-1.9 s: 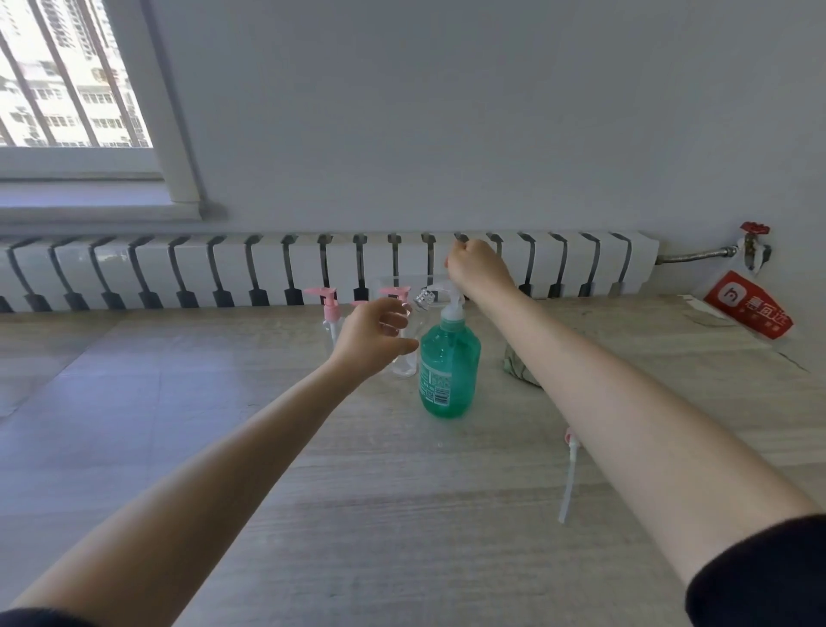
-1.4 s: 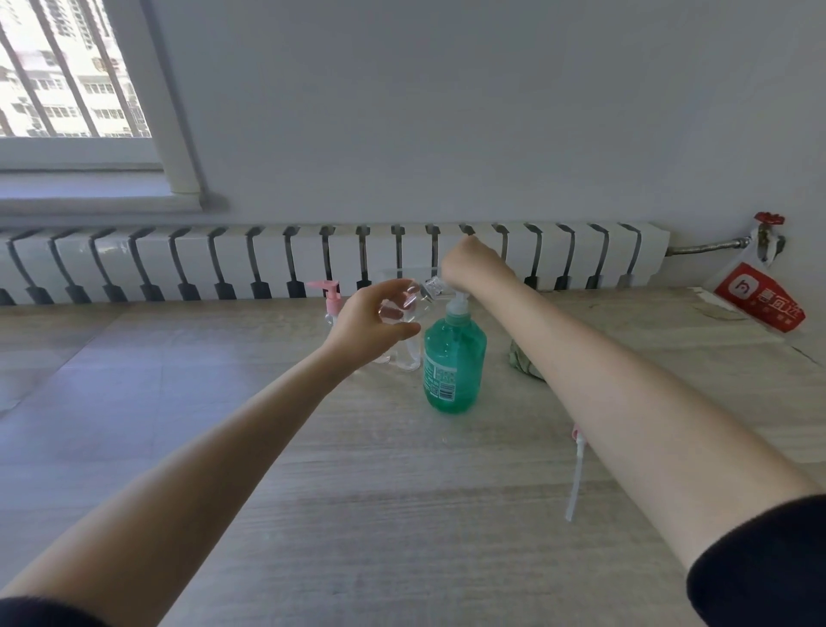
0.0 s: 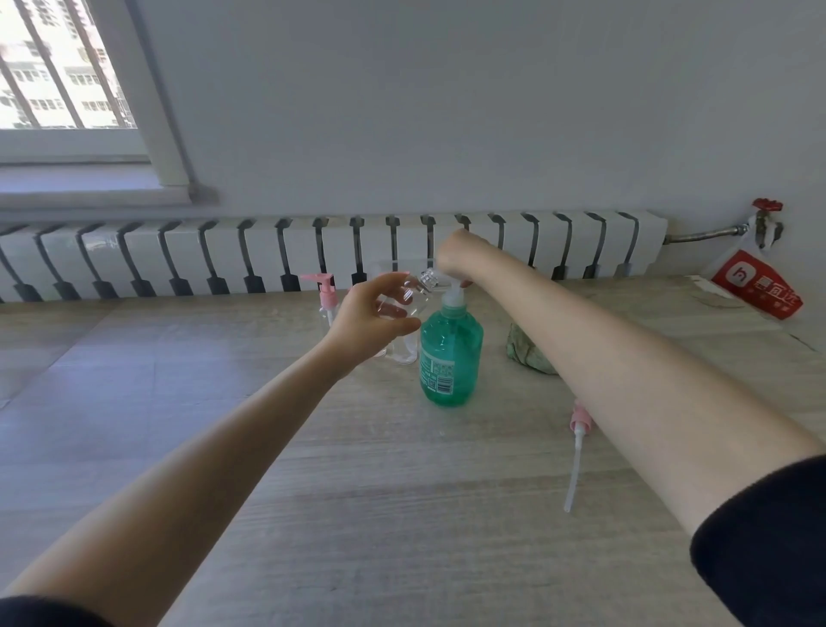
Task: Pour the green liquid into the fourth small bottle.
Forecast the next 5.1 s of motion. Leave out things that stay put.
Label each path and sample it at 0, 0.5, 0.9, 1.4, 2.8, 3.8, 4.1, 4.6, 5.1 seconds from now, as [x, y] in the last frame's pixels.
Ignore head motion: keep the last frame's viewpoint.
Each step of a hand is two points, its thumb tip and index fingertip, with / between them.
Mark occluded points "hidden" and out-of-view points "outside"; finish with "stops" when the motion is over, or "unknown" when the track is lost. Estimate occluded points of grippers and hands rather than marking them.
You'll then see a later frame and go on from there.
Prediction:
right hand: [446, 263]/[451, 273] [445, 273]/[451, 282] [453, 257]/[456, 265] [448, 267]/[454, 279] [445, 268]/[458, 250] [437, 250]/[447, 261] [448, 259]/[449, 271] [435, 266]/[445, 261] [440, 243]/[450, 250]

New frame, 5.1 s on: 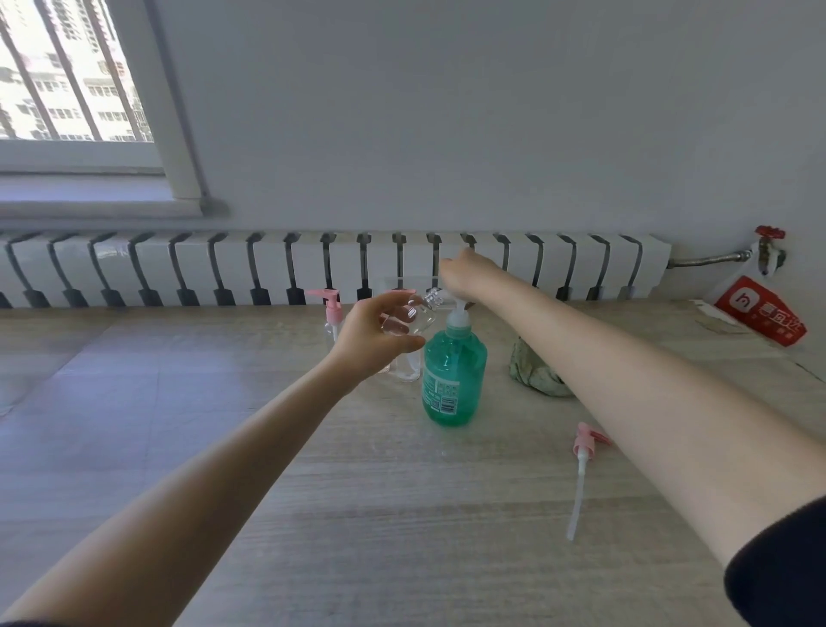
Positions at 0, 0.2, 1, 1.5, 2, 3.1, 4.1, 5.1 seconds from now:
right hand: [447, 263]/[456, 270] [451, 274]/[455, 271] [440, 271]/[451, 268] [451, 263]/[474, 254] [446, 279]/[459, 262] [448, 274]/[463, 264] [447, 264]/[469, 247] [446, 277]/[451, 271]

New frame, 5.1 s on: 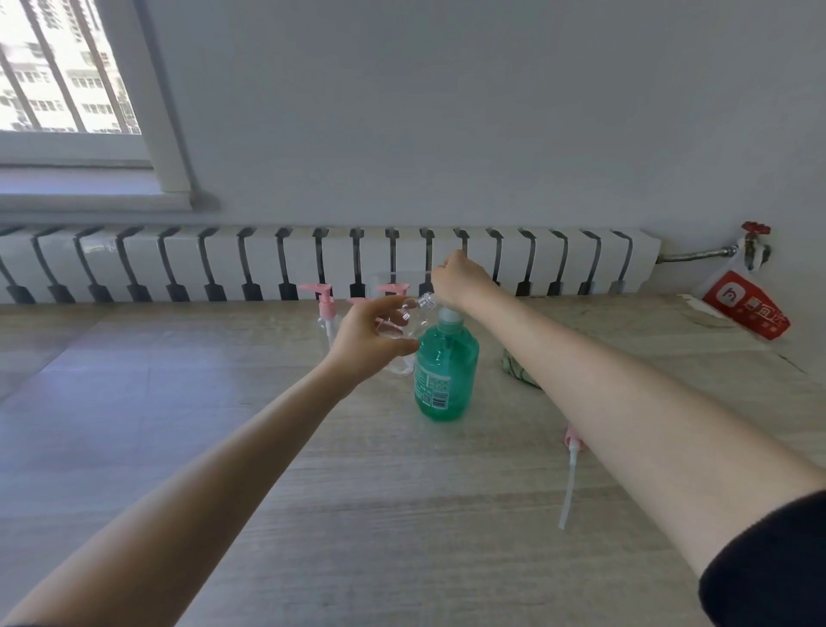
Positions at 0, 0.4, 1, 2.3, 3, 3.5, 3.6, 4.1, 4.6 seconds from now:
right hand: [439, 271]/[445, 265] [439, 253]/[463, 235] [438, 276]/[441, 262] [441, 277]/[436, 301] [444, 271]/[433, 295] [446, 269]/[426, 317] [446, 272]/[429, 307] [435, 289]/[439, 305] [451, 263]/[433, 299]

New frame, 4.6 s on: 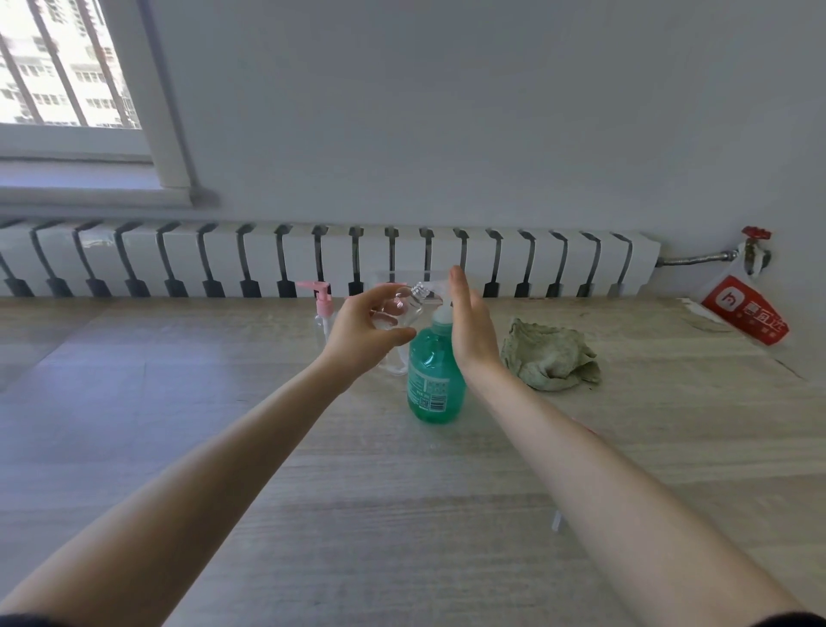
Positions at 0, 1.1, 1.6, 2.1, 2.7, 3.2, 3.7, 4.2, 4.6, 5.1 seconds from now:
right hand: [448, 262]/[430, 299] [433, 284]/[423, 307] [437, 278]/[419, 307] [430, 287]/[428, 305] [428, 265]/[408, 299] [427, 281]/[423, 308] [426, 282]/[422, 306] [428, 273]/[413, 311] [422, 286]/[421, 305] [425, 267]/[412, 295]

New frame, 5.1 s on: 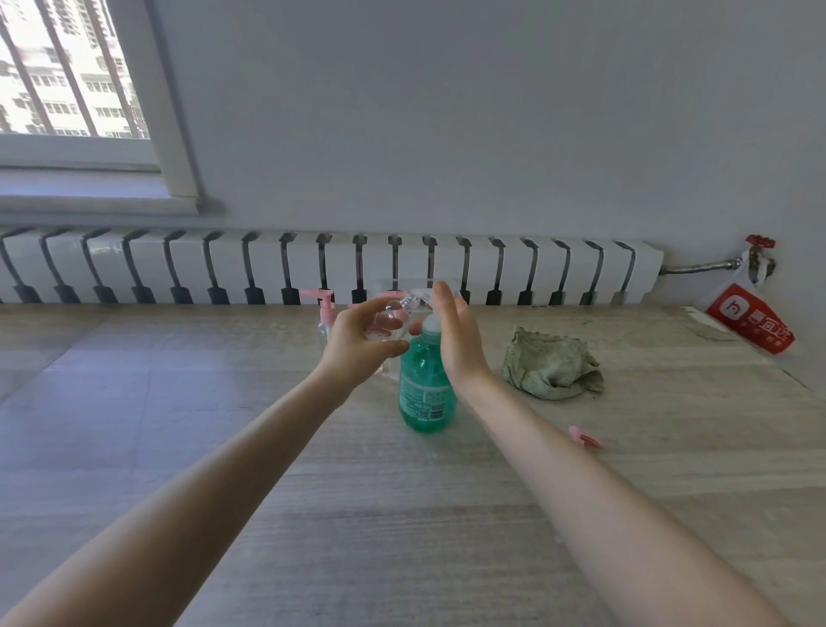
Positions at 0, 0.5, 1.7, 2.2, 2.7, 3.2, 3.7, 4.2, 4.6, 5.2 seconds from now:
left hand: [409, 345]/[403, 300] [411, 348]/[405, 305] [404, 344]/[403, 294] [401, 340]/[396, 294] [399, 346]/[398, 298] [404, 342]/[395, 295] [400, 343]/[395, 293] [398, 347]/[396, 300] [400, 341]/[391, 295] [405, 346]/[387, 316]
right hand: [428, 277]/[415, 304] [444, 287]/[409, 330] [428, 291]/[410, 331] [430, 277]/[400, 337] [426, 290]/[404, 324] [431, 279]/[399, 335] [419, 283]/[402, 332] [416, 290]/[404, 333] [424, 279]/[401, 338] [424, 296]/[411, 337]

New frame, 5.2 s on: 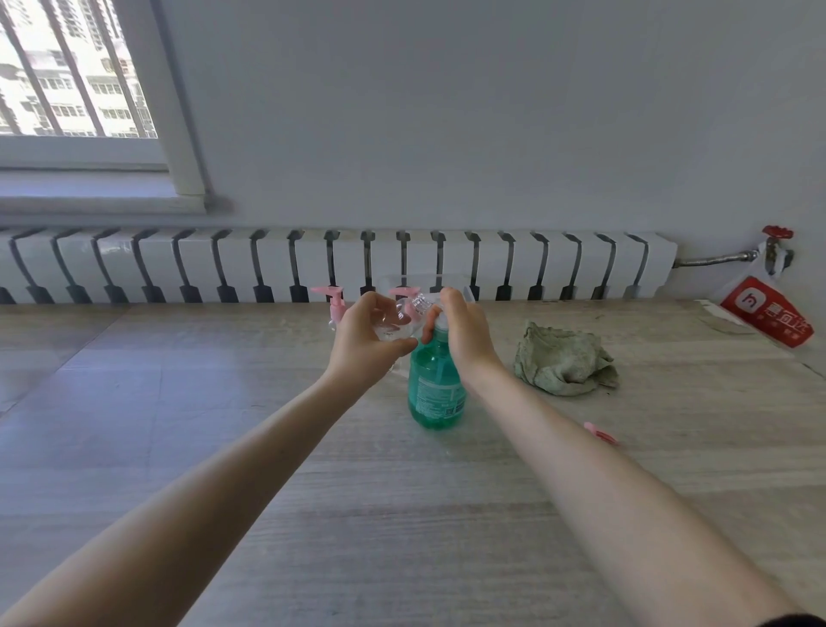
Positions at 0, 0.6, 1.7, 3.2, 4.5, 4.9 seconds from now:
right hand: [436, 292]/[423, 333] [433, 271]/[413, 337] [428, 266]/[395, 305] [404, 271]/[420, 267] [395, 259]/[423, 262] [400, 242]/[428, 245]

